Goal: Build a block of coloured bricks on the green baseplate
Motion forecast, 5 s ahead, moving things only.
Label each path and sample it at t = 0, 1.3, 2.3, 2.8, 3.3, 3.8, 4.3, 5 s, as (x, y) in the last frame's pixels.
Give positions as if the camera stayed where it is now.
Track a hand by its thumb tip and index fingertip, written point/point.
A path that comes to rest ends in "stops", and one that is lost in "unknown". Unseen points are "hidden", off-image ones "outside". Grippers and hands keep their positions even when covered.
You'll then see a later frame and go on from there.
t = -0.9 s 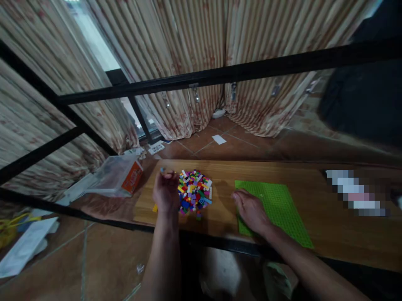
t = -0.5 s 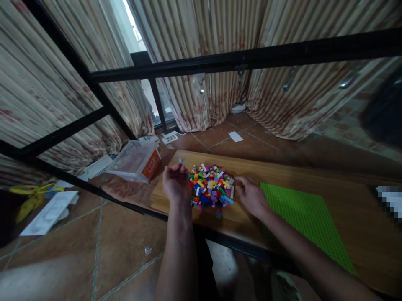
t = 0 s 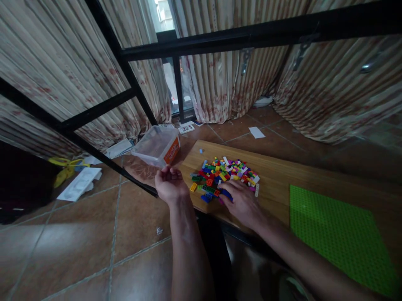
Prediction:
dark green brick: hidden (286, 190) (313, 197) (329, 201) (308, 203) (291, 204) (276, 205) (328, 210)
blue brick: (225, 194) (288, 200) (297, 200) (281, 189) (290, 191) (286, 200) (273, 195) (259, 189)
small orange-red brick: hidden hidden (300, 209) hidden hidden hidden hidden (265, 194)
left hand: (160, 172)/(165, 172) (284, 193)/(280, 189) (299, 208)/(293, 213) (282, 196)/(280, 198) (300, 197)/(288, 203) (286, 191)/(285, 206) (260, 196)/(259, 195) (294, 213)/(293, 206)
right hand: (222, 193)/(217, 189) (294, 194)/(287, 191) (302, 192)/(293, 195) (329, 196)/(326, 195) (297, 196)/(287, 194) (295, 197)/(285, 196) (267, 203)/(260, 191) (328, 214)/(315, 202)

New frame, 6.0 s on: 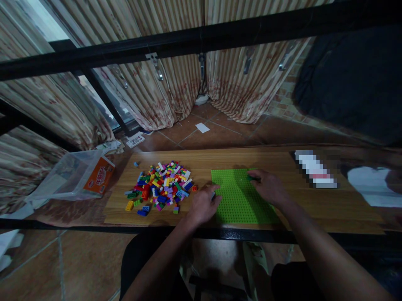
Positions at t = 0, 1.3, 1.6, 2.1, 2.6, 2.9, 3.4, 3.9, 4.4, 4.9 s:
green baseplate: (240, 196) (234, 199) stops
dark green brick: (252, 178) (241, 182) (241, 182) (241, 184) hidden hidden hidden hidden hidden (244, 182)
left hand: (219, 197)/(220, 188) (213, 194)/(219, 192) (218, 186)/(221, 184) (213, 192)/(219, 179) (209, 193)/(212, 178) (210, 193)/(213, 179) (211, 193)/(214, 179) (217, 195)/(217, 183) (215, 194)/(218, 188) (216, 185)/(217, 182)
right hand: (253, 181)/(246, 175) (243, 186)/(234, 183) (243, 186)/(234, 182) (239, 186)/(233, 182) (222, 186)/(220, 186) (222, 187)/(221, 187) (220, 187)/(219, 187) (222, 186)/(219, 185) (220, 185)/(219, 181) (241, 184)/(244, 179)

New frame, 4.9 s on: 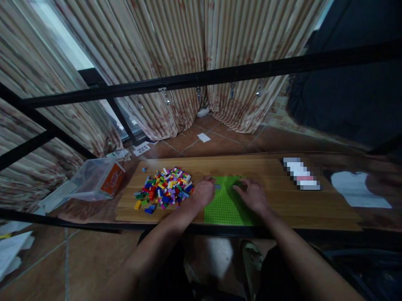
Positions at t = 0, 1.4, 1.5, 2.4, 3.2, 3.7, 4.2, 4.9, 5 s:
dark green brick: (237, 184) (225, 188) (226, 188) (223, 187) (225, 187) stops
left hand: (213, 188)/(215, 185) (218, 194)/(220, 189) (219, 199)/(221, 188) (218, 198)/(222, 191) (232, 217)/(238, 218) (229, 214)/(236, 218) (228, 210)/(234, 212) (208, 188)/(209, 181) (209, 189)/(211, 182)
right hand: (236, 186)/(239, 182) (225, 188)/(222, 190) (225, 188)/(222, 190) (225, 190)/(222, 187) (209, 189)/(207, 186) (174, 199)/(172, 192) (176, 193)/(175, 192) (208, 183)/(208, 183) (208, 183)/(209, 183)

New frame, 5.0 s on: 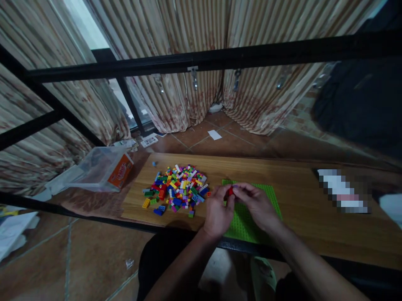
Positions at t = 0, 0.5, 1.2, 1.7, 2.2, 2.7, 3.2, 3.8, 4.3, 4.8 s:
small purple brick: (235, 188) (262, 192) (255, 194) (255, 195) (254, 195) (254, 195) (253, 195) (253, 194) (253, 194) (254, 198)
red brick: (230, 191) (215, 192) (216, 190) (220, 192) (225, 197) (232, 204) (233, 202) hidden hidden (232, 197)
left hand: (232, 196)/(235, 188) (212, 195)/(217, 192) (211, 195)/(216, 192) (218, 195)/(221, 195) (224, 200)/(226, 201) (231, 207)/(233, 206) (232, 204)/(233, 204) (235, 210)/(241, 197) (235, 210)/(240, 197) (233, 200)/(234, 192)
right hand: (234, 190)/(232, 189) (261, 194)/(259, 195) (256, 198)/(250, 195) (256, 193)/(253, 195) (254, 195)/(252, 196) (253, 195)/(251, 196) (253, 193)/(251, 194) (253, 193)/(251, 194) (252, 193)/(251, 194) (258, 183)/(255, 185)

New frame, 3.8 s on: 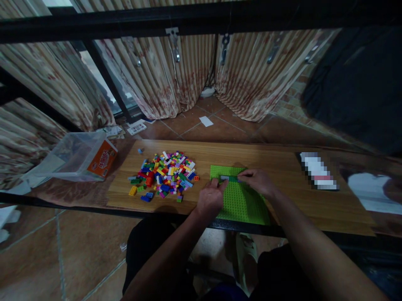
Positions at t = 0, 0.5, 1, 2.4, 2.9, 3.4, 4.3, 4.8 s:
blue brick: hidden hidden hidden hidden (166, 191) (168, 189) (168, 188) (193, 186)
left hand: (221, 193)/(227, 181) (221, 194)/(227, 181) (219, 185)/(221, 176) (210, 176)/(214, 168) (200, 174)/(206, 165) (200, 174)/(208, 164) (201, 173)/(210, 164) (194, 169)/(202, 162)
right hand: (238, 177)/(237, 179) (238, 177)/(237, 178) (244, 167)/(241, 170) unknown

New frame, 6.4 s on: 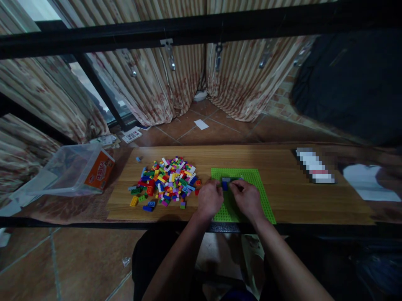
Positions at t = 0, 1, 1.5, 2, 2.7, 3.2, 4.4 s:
left hand: (219, 189)/(221, 185) (221, 188)/(223, 190) (218, 186)/(221, 188) (219, 185)/(221, 186) (198, 166)/(202, 169) (170, 158)/(173, 161) (164, 156)/(165, 159)
right hand: (230, 184)/(229, 186) (228, 183)/(226, 187) (229, 184)/(225, 186) (235, 179)/(232, 185) (221, 166)/(221, 164) (220, 166)/(218, 164) (190, 187)/(185, 185)

